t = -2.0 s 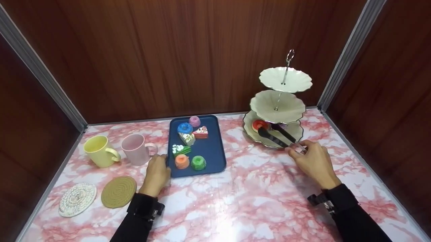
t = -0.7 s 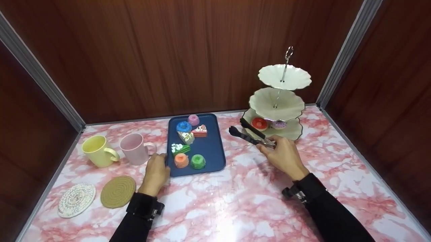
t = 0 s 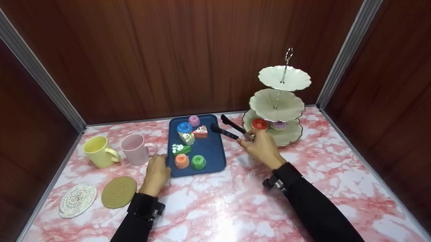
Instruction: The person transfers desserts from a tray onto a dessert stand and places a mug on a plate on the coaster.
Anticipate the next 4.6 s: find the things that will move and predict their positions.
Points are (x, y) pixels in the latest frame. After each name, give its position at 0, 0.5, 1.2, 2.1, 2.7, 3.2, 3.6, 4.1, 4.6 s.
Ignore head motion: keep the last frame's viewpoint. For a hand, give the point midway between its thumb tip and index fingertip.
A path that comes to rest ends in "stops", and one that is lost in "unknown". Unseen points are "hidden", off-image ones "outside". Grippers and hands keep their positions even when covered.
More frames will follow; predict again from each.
black serving tongs: (231, 130) (218, 127) (203, 127) (195, 130) (194, 130) (195, 129) (198, 128) (204, 129) (211, 128)
blue toy donut: (185, 128) (185, 128) (185, 128) (185, 128) (183, 127) (184, 125) (185, 124) (188, 123) (195, 123)
right hand: (246, 137) (233, 132) (217, 131) (209, 133) (208, 135) (209, 133) (212, 133) (216, 133) (224, 134)

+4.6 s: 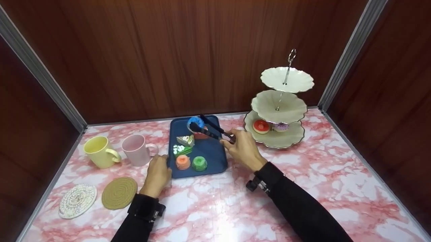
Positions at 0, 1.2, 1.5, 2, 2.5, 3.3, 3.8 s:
black serving tongs: (212, 130) (247, 133) (257, 134) (271, 137) (287, 138) (293, 140) (294, 139)
blue toy donut: (196, 124) (229, 125) (239, 125) (253, 126) (270, 129) (278, 135) (276, 135)
right hand: (226, 136) (260, 141) (270, 143) (285, 144) (300, 145) (306, 149) (306, 146)

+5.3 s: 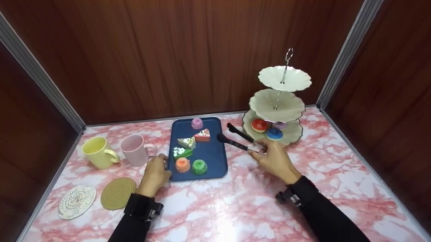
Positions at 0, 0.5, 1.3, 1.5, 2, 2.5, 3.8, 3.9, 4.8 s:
black serving tongs: (240, 139) (222, 140) (216, 140) (217, 140) (217, 140) (219, 140) (224, 133) (226, 132) (238, 120)
red toy cake slice: (203, 136) (203, 136) (203, 136) (202, 136) (202, 136) (204, 135) (207, 126) (208, 125) (221, 109)
right hand: (255, 146) (238, 145) (231, 144) (232, 146) (232, 146) (233, 145) (237, 140) (239, 139) (251, 127)

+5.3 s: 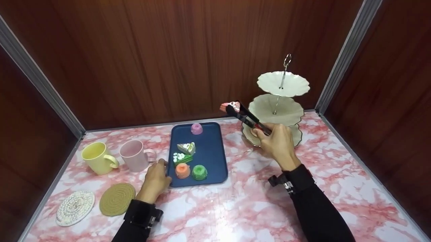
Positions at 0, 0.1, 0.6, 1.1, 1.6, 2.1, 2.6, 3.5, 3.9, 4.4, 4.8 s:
black serving tongs: (247, 118) (249, 117) (262, 114) (271, 112) (273, 113) (273, 112) (265, 110) (234, 126) (224, 135) (213, 144) (208, 147)
red toy cake slice: (230, 107) (232, 106) (248, 102) (259, 101) (264, 105) stops
right hand: (259, 128) (261, 127) (273, 123) (281, 124) (284, 124) (284, 120) (277, 118) (248, 135) (237, 142) (227, 147) (223, 153)

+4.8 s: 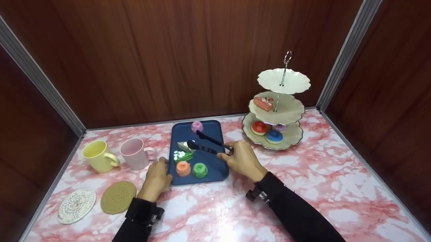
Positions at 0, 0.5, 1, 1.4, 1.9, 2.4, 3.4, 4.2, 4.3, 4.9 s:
black serving tongs: (209, 145) (206, 146) (205, 149) (205, 149) (208, 147) (210, 145) (227, 140) (243, 134) (246, 133) (265, 128)
beige toy cake slice: (187, 146) (187, 146) (187, 146) (188, 146) (189, 143) (191, 141) (205, 133) (220, 125) (223, 123) (241, 113)
right hand: (223, 150) (220, 151) (219, 153) (220, 152) (222, 152) (225, 151) (241, 146) (257, 142) (260, 141) (278, 137)

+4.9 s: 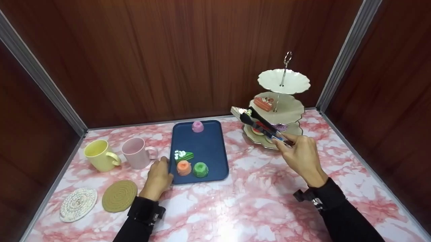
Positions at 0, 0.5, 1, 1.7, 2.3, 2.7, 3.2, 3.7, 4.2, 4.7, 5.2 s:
black serving tongs: (265, 127) (278, 122) (290, 120) (305, 119) (309, 120) (306, 116) (299, 113) stops
beige toy cake slice: (242, 113) (256, 107) (270, 105) (285, 105) (291, 105) (291, 103) (286, 101) stops
right hand: (278, 136) (290, 131) (304, 131) (319, 131) (323, 130) (319, 127) (310, 123) (308, 120) (309, 121) (311, 124) (310, 126)

